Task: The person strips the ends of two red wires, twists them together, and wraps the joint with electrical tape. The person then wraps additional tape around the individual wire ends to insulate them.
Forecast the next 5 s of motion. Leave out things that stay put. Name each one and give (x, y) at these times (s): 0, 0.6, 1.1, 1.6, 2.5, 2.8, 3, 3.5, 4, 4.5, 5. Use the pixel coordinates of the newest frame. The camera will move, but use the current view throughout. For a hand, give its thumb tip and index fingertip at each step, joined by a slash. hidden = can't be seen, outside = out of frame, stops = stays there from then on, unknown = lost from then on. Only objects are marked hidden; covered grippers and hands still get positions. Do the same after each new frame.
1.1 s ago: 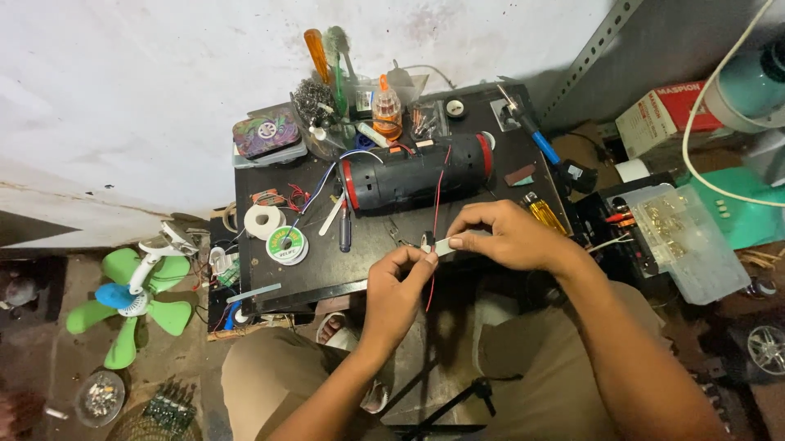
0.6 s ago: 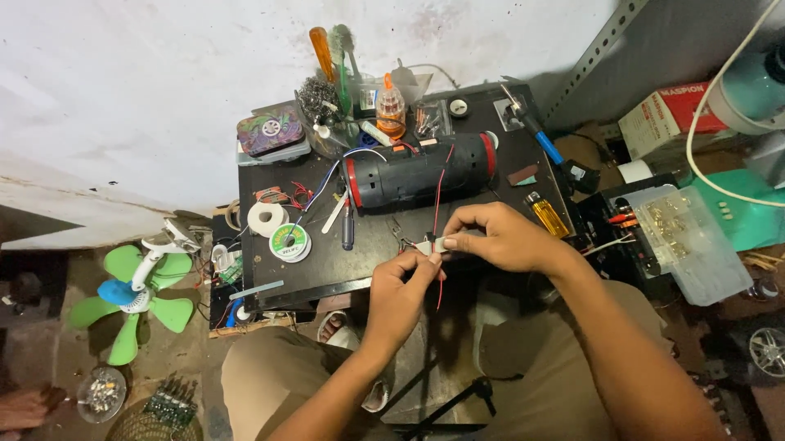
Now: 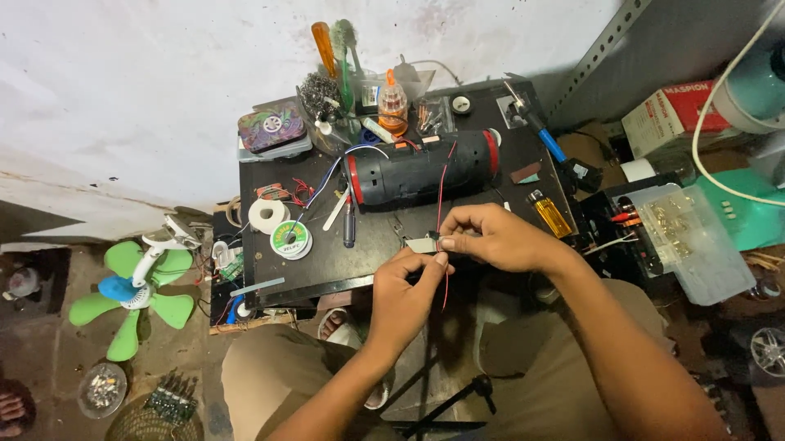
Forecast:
red wire: (438, 233) (437, 232) (435, 232) (433, 232) (432, 233) (438, 230) (447, 228) (471, 218) stops
silver cutter blade: (424, 245) (426, 243) (426, 242) (435, 235) (461, 216) (455, 212) stops
black electrical tape roll: hidden hidden hidden hidden (414, 233) (417, 229) (424, 228) (430, 245) hidden hidden hidden
left hand: (442, 254)/(452, 271) (440, 255)/(451, 273) (441, 254)/(451, 273) (438, 254)/(446, 273) (435, 251)/(445, 269) (444, 247)/(449, 264) (452, 249)/(453, 257) (451, 234)/(452, 228) (466, 219)/(469, 217) (459, 217)/(465, 212) (463, 219)/(465, 218)
right hand: (442, 243)/(445, 249) (445, 235)/(446, 244) (445, 235)/(446, 244) (451, 224)/(451, 234) (478, 223)/(479, 221) (459, 223)/(454, 221) (448, 240)/(446, 233) (475, 225)/(472, 222) (471, 227)/(468, 229) (469, 216)/(465, 219) (472, 220)/(472, 216)

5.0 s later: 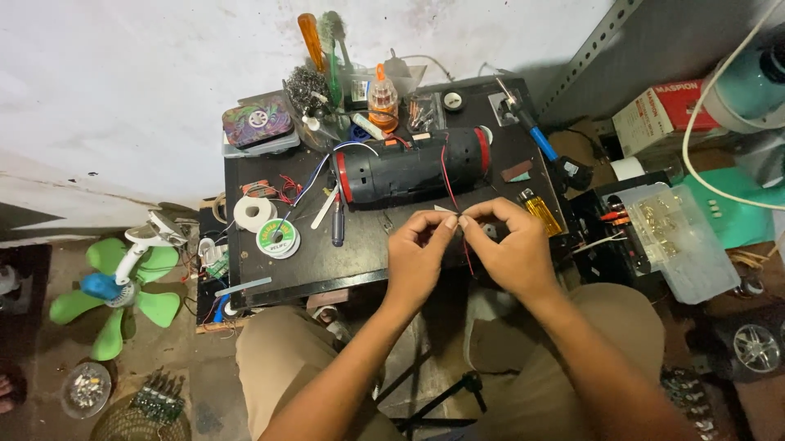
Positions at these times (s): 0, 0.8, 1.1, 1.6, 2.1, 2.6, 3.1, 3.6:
red wire: (459, 216) (464, 217) (461, 218) (459, 216) (454, 217) (454, 215) (447, 214) (441, 215)
right hand: (463, 220)/(463, 216) (472, 222)/(470, 226) (467, 226)/(467, 230) (466, 223)/(466, 231) (462, 220)/(453, 212) (457, 223)/(452, 213) (453, 222)/(447, 218) (439, 230)/(434, 229)

